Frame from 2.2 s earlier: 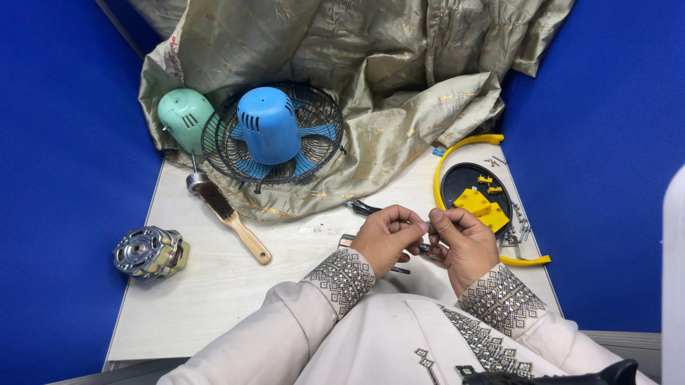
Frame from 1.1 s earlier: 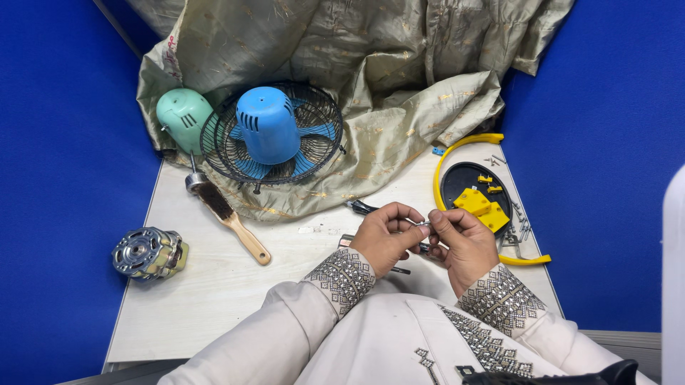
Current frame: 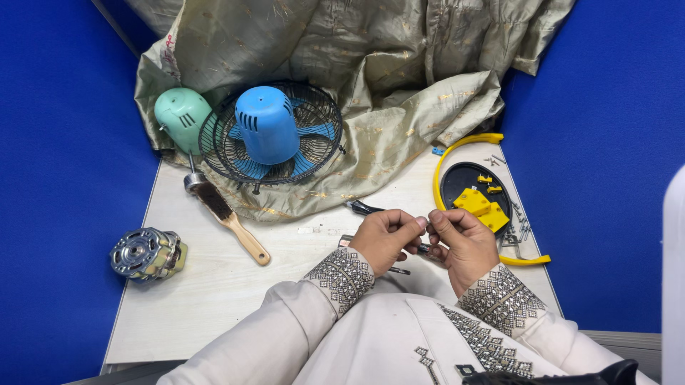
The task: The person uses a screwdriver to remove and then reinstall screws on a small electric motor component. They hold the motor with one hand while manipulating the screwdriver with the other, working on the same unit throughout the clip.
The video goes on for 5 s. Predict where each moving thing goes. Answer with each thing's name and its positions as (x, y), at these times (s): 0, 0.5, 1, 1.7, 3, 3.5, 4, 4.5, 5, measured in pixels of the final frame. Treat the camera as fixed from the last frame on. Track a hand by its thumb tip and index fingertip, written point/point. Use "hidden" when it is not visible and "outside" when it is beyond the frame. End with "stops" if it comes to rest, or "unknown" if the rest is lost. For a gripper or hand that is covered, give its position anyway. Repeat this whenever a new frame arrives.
left hand: (422, 223)/(418, 235) (425, 232)/(421, 225) (422, 221)/(419, 235) (420, 222)/(416, 222) (417, 219)/(413, 218) stops
right hand: (437, 215)/(435, 219) (435, 215)/(433, 220) (435, 215)/(433, 221) (439, 213)/(435, 217) (432, 218)/(427, 218) (432, 221)/(426, 214) (426, 223)/(424, 216) (428, 223)/(423, 217) (424, 224)/(419, 222)

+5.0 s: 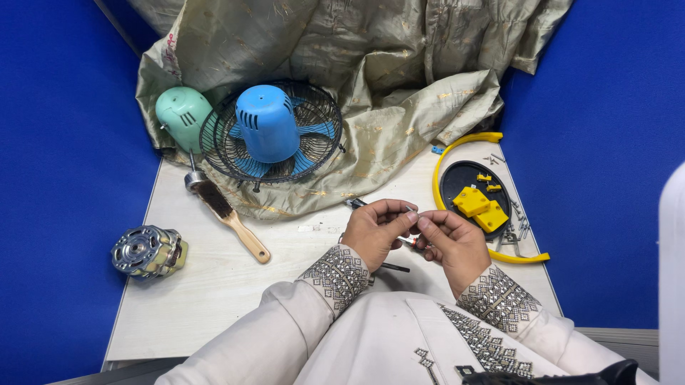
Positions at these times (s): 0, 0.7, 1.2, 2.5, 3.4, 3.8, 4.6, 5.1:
small silver screw: (416, 216) (414, 218) (417, 221) (418, 227) (405, 268) stops
left hand: (413, 217)/(414, 213) (411, 222)/(413, 217) (409, 216)/(406, 227) (418, 234)/(413, 225) (387, 253)/(377, 237) (384, 249)/(375, 235) stops
right hand: (424, 222)/(419, 220) (425, 223)/(423, 217) (427, 219)/(421, 229) (429, 223)/(423, 223) (408, 259)/(409, 262) stops

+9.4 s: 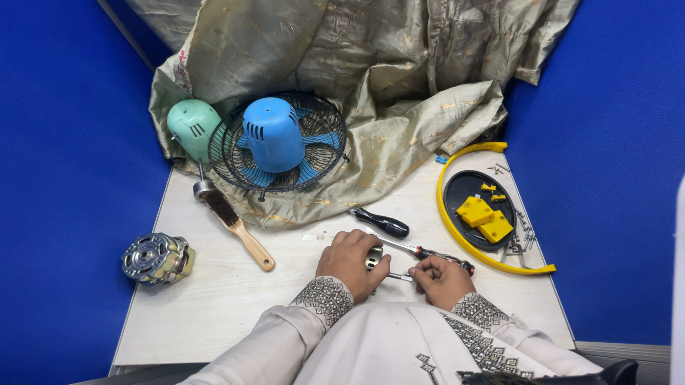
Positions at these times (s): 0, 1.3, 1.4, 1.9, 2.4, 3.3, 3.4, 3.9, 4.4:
small silver screw: (408, 276) (408, 275) (407, 275) (408, 277) (407, 276) (405, 233) (405, 234) (399, 240) (399, 240)
left hand: (387, 260)/(377, 246) (388, 259)/(378, 244) (388, 260)/(378, 244) (388, 260)/(378, 245) (387, 260)/(378, 244) (401, 235)/(394, 234) (402, 238)/(397, 234) (402, 244)/(398, 238) (401, 244)/(397, 239)
right hand: (411, 273)/(415, 277) (414, 273)/(415, 276) (414, 273)/(415, 277) (414, 274)/(416, 278) (413, 274)/(416, 278) (414, 234)/(412, 231) (412, 235)/(410, 233) (410, 240)/(408, 242) (408, 238)/(405, 244)

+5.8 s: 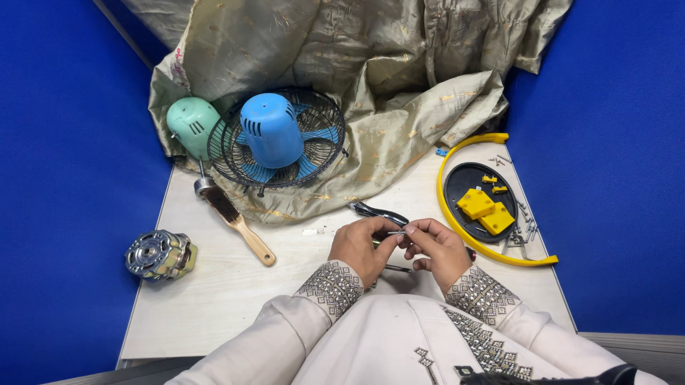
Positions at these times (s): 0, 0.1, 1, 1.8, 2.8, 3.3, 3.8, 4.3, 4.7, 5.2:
small metal motor with shaft: (370, 262) (370, 262) (373, 254) (372, 257) (361, 249) stops
red and black handled screwdriver: (470, 253) (470, 253) (470, 253) (429, 249) (426, 256) stops
small silver screw: (396, 232) (395, 233) (429, 222) (420, 216) stops
left hand: (398, 237)/(396, 232) (398, 238)/(394, 231) (396, 263)/(379, 230) (386, 292)/(369, 228) (368, 284)/(354, 219) stops
right hand: (411, 231)/(407, 235) (412, 232)/(406, 237) (435, 219)/(437, 231) (440, 263)/(441, 245) (439, 270)/(443, 256) (441, 272)/(444, 257) (440, 275)/(444, 258) stops

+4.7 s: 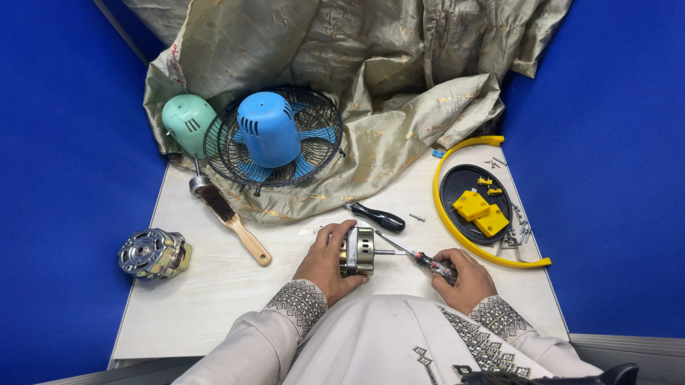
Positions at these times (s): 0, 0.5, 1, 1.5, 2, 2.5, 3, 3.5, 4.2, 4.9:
small metal motor with shaft: (358, 250) (358, 249) (358, 247) (360, 226) (361, 237) (362, 244) (361, 248) (359, 246) stops
red and black handled screwdriver: (424, 260) (424, 260) (425, 255) (424, 244) (425, 246) (420, 249) (416, 246) (425, 257) (431, 253) (429, 253)
right hand: (436, 277)/(439, 260) (435, 278)/(440, 260) (437, 275)/(440, 260) (436, 265)/(436, 252) (434, 266)/(435, 252) (431, 269)/(430, 255) (427, 266)/(426, 253) (437, 271)/(431, 256) (447, 256)/(438, 255) (437, 263)/(435, 254)

